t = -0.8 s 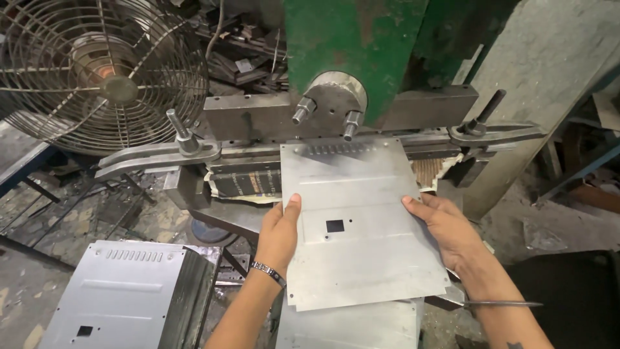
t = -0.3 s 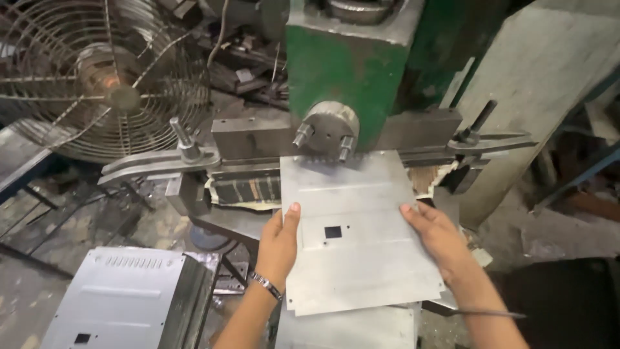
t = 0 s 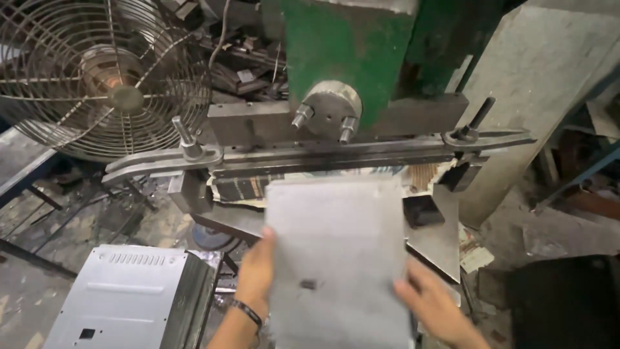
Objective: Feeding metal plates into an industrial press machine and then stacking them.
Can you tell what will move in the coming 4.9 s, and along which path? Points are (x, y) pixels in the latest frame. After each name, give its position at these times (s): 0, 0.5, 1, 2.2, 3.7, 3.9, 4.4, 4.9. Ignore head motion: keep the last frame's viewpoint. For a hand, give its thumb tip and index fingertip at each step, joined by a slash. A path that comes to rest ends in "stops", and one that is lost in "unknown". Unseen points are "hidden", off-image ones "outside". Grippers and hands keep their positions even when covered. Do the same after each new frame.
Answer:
vented metal plate with square hole: (336, 271) (291, 273) (348, 224) (353, 252) (346, 337) stops
vented metal plate with square hole: (116, 309) (116, 309) (116, 309) (116, 309) (302, 249) (347, 222) (357, 223) (359, 229)
left hand: (273, 223)/(284, 236) (366, 248)/(332, 248) (288, 196)/(295, 199) (283, 240)/(286, 231) (294, 312)/(282, 268) (335, 281)/(319, 253) (273, 214)/(298, 209) (290, 209)/(293, 207)
right hand: (405, 263)/(392, 254) (339, 281)/(327, 274) (401, 228)/(386, 230) (417, 254)/(409, 254) (365, 235)/(348, 238) (398, 207)/(386, 211) (402, 202)/(394, 207) (402, 212)/(394, 209)

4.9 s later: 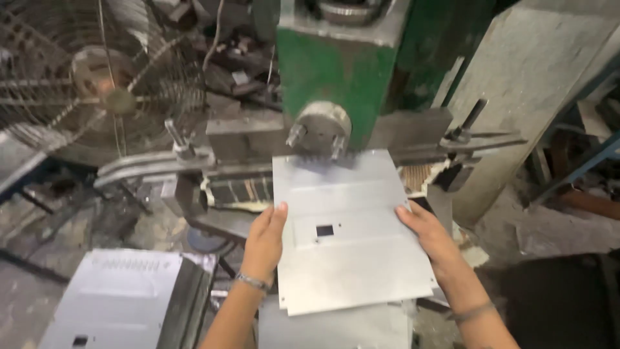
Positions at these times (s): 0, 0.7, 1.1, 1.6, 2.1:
vented metal plate with square hole: (347, 228) (259, 268) (329, 234) (344, 224) (346, 223)
left hand: (281, 208)/(284, 206) (357, 249)/(321, 257) (278, 215)/(237, 192) (284, 201)/(288, 213) (283, 200)/(290, 205)
right hand: (392, 209)/(385, 207) (345, 277)/(330, 273) (390, 244)/(379, 241) (407, 226)/(396, 228) (406, 225)/(396, 227)

